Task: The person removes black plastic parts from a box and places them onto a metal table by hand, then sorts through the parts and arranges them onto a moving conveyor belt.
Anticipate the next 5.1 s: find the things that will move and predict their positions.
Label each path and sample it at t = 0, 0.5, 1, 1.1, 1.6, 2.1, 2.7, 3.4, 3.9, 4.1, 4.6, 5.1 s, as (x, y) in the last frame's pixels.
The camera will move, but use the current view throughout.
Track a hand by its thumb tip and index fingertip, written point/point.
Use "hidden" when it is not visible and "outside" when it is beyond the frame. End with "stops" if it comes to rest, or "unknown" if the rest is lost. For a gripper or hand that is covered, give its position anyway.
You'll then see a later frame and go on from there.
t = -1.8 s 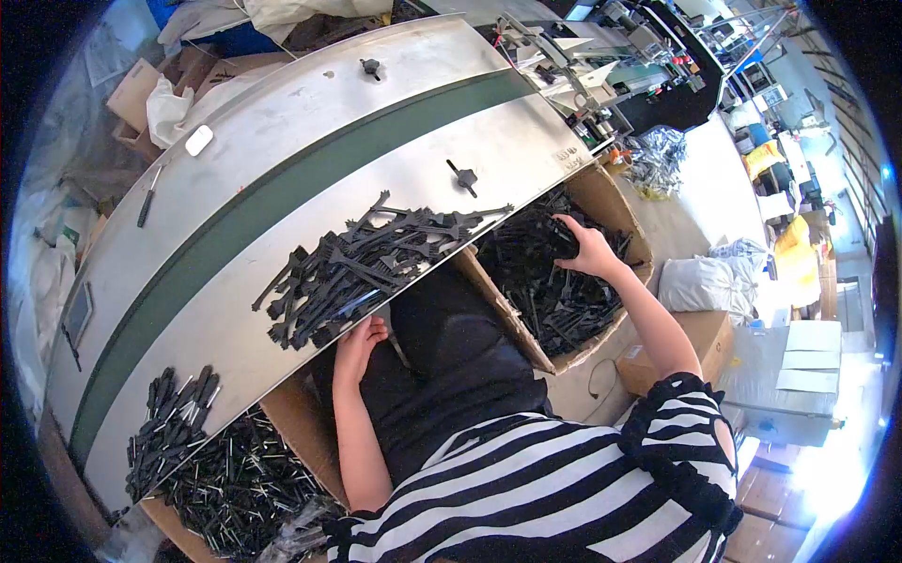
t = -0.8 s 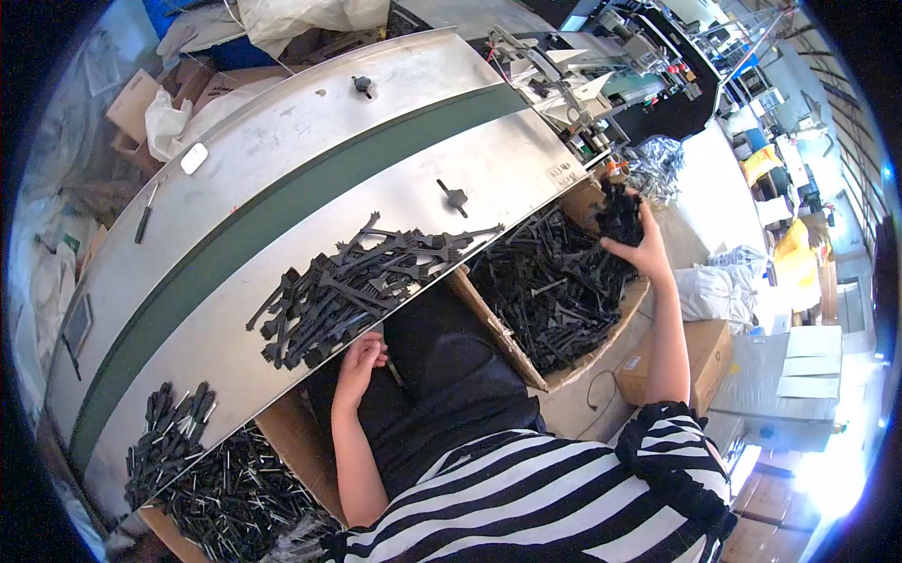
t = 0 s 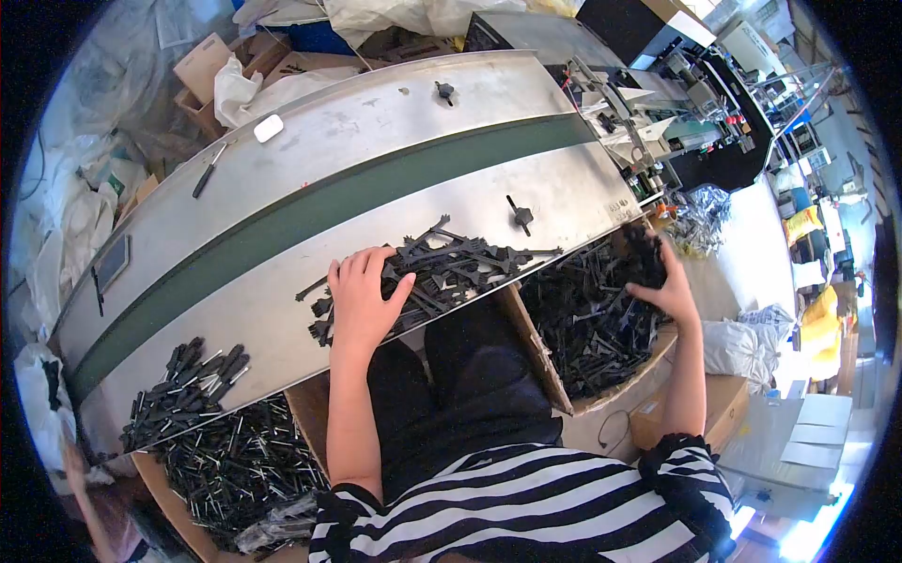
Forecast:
handful of black plastic parts: (644, 258) (502, 152) (337, 213) (330, 220) (320, 235) (326, 239) (331, 246) (335, 250) (334, 251) (337, 252) (342, 252) (347, 252)
left hand: (409, 279)/(390, 253) (370, 241)/(364, 225) (288, 180)/(324, 176) (294, 183)/(330, 183) (300, 196)/(332, 192) (310, 200)/(339, 201) (311, 202)/(328, 209) (314, 205)/(331, 216) (315, 201)/(331, 222) (320, 205)/(343, 224) (318, 210)/(340, 220) (324, 216)/(334, 225)
right hand: (632, 285)/(649, 229) (523, 184)/(481, 113) (369, 232)/(304, 208) (356, 236)/(295, 216) (352, 257)/(299, 217) (349, 269)/(308, 211) (344, 273)/(311, 211) (338, 282)/(314, 210) (342, 287)/(316, 211) (347, 290)/(320, 212) (359, 290)/(325, 217) (372, 282)/(344, 214)

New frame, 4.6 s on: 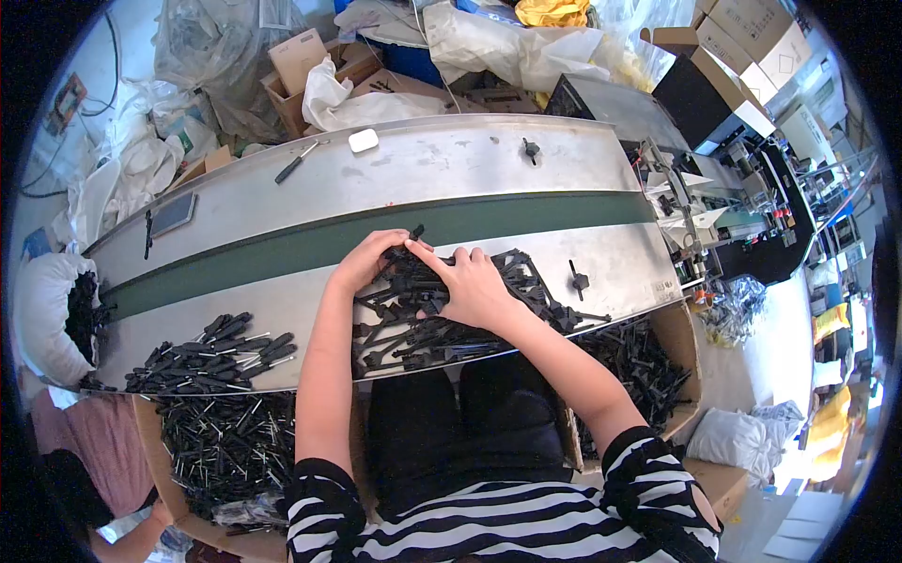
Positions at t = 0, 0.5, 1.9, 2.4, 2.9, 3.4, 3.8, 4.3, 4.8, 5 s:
left hand: (406, 233)/(423, 247) (410, 240)/(414, 250) (392, 272)/(392, 276) (379, 292)/(378, 288) (387, 284)/(379, 269) (537, 332)/(566, 313) (732, 413)/(753, 394) (684, 430)/(686, 403) (345, 354)/(360, 330) (291, 439)/(291, 416)
right hand: (425, 314)/(413, 241) (437, 310)/(430, 243) (456, 305)/(432, 269) (462, 288)/(433, 265) (468, 291)/(437, 263) (465, 282)/(440, 258) (462, 280)/(438, 255) (463, 279)/(439, 255) (459, 270)/(441, 256) (457, 264)/(441, 256)

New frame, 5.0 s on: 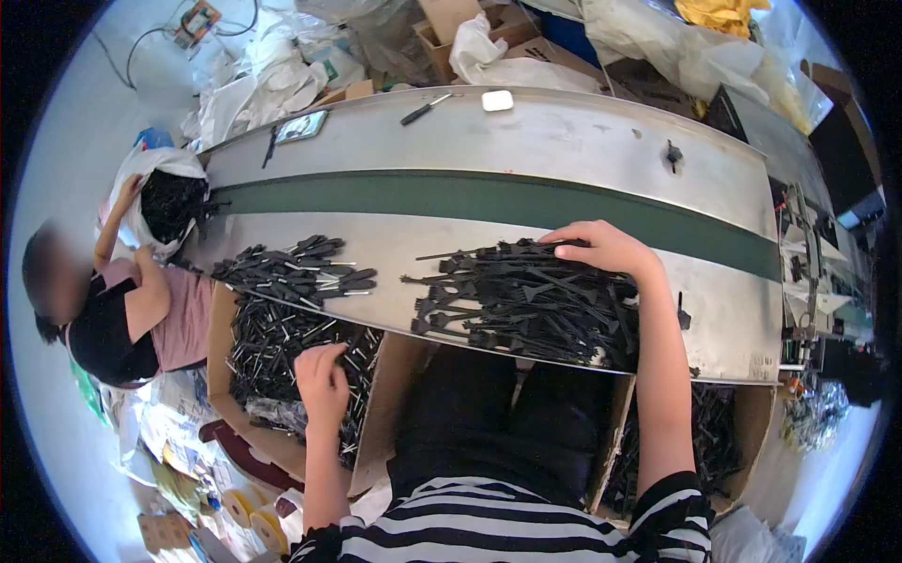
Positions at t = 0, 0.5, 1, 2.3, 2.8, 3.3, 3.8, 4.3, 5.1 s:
clear plastic packaging strip: (276, 414) (276, 414) (276, 414) (173, 436) (198, 388) (365, 180) (626, 122) (622, 117) (589, 118)
left hand: (333, 366)/(340, 347) (351, 410)/(311, 367) (362, 396)/(334, 352) (212, 465)/(179, 452) (224, 436)/(195, 412) (296, 259)/(313, 220) (559, 130)/(609, 123) (585, 135)/(613, 115) (501, 118)/(503, 101)
right hand: (556, 255)/(544, 241) (557, 253)/(545, 240) (559, 253)/(547, 240) (553, 257)/(542, 235) (551, 261)/(543, 238) (550, 263)/(543, 240) (544, 267)/(539, 242) (540, 266)/(539, 243) (549, 262)/(548, 234)

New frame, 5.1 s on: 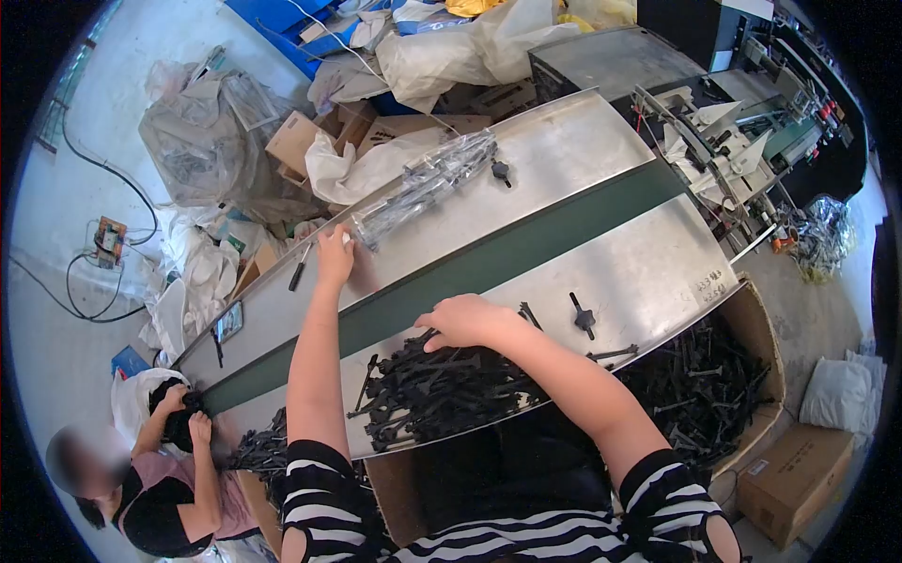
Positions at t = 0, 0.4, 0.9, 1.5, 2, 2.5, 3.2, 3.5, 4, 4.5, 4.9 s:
small white earbud case: (344, 236) (334, 292) (492, 479) (608, 497) (611, 534) hidden hidden hidden hidden hidden hidden
left hand: (352, 243)/(344, 228) (348, 305)/(316, 283) (518, 472)/(501, 463) (574, 501)/(585, 473) (577, 537)/(592, 542) (590, 544)/(594, 540) (584, 545)/(591, 538) (580, 544)/(586, 537) (586, 531)/(592, 520) (344, 416)/(344, 411) (344, 417)/(342, 411)
right hand: (429, 352)/(422, 326) (409, 310)/(402, 283) (465, 470)/(445, 412) (614, 468)/(611, 472) (599, 545)/(600, 533) (607, 540)/(606, 522) (595, 516)/(593, 516) (604, 511)/(614, 509) (586, 491)/(593, 487) (599, 536)/(582, 516) (586, 526)/(588, 517)

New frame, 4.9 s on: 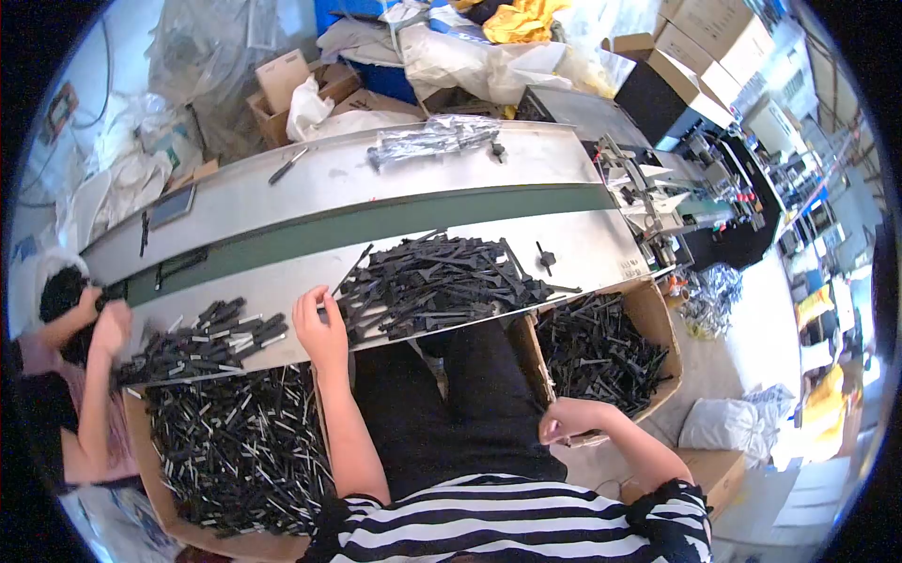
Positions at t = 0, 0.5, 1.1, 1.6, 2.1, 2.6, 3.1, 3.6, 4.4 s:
small bunch of black-handled screwdrivers: hidden (264, 334) (264, 334) (264, 334) (264, 334) (264, 334) (264, 334) (264, 341) (200, 360)
thin black plastic brush: hidden hidden (503, 257) (513, 239) (437, 208) (423, 211) (488, 199) stops
left hand: (326, 297)/(325, 291) (331, 300)/(329, 296) (334, 292)/(327, 283) (337, 291)/(335, 282) (348, 297)/(352, 282) (364, 301)/(369, 284) (370, 316)/(370, 295) (272, 349)/(260, 331) (211, 371)/(202, 347)
right hand: (547, 444)/(544, 440) (537, 454)/(542, 448) (514, 255)/(514, 247) (524, 249)/(520, 236) (451, 204)/(434, 192) (425, 218)/(411, 199) (429, 231)/(418, 220) (475, 219)/(464, 208) (441, 226)/(435, 219)

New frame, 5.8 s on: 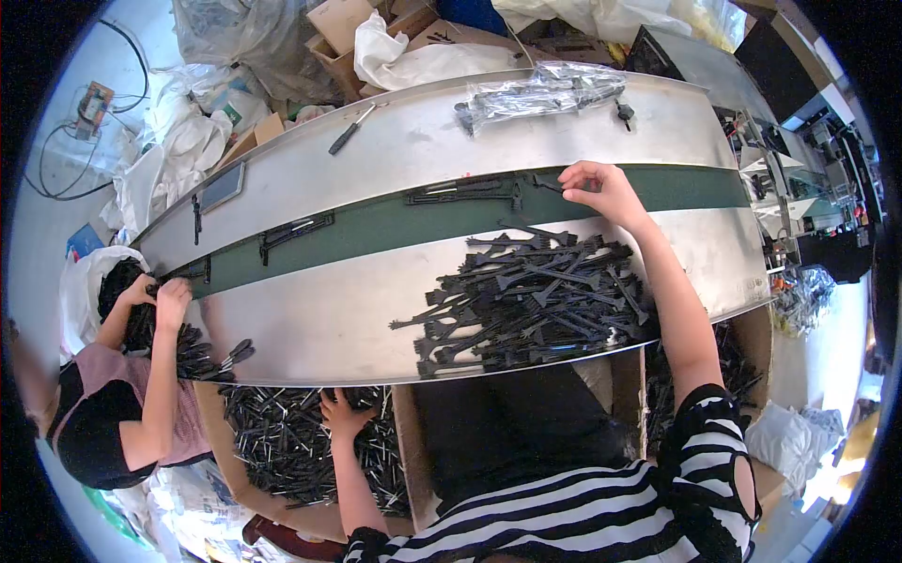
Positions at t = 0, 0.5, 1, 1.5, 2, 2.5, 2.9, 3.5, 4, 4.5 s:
thin black plastic brush: (552, 184) (551, 200) (622, 197) (622, 197) (622, 197) (622, 197) hidden hidden hidden hidden
thin black plastic brush: hidden hidden (588, 229) (589, 213) (596, 196) (679, 203) (679, 203) (679, 203) (679, 203) hidden
thin black plastic brush: hidden hidden hidden hidden hidden (502, 234) (496, 214) (549, 195) stops
thin black plastic brush: hidden hidden hidden hidden hidden hidden hidden (495, 250) (501, 251) (526, 211)
left hand: (377, 414)/(333, 380) (373, 415)/(325, 402) (379, 447)/(328, 433) (373, 453)/(322, 442) (374, 455)/(322, 441) (374, 455)/(324, 445) (370, 454)/(329, 439) (385, 488)/(340, 445) (387, 497)/(353, 441) (388, 492)/(356, 449)
right hand: (567, 197)/(563, 183) (568, 204)/(564, 190) (562, 247)/(556, 223) (578, 212)/(572, 206) (569, 196)/(563, 183) (528, 243)/(526, 233) (530, 212)/(534, 208) (517, 256)/(517, 242) (524, 262)/(521, 251) (553, 222)/(556, 215)

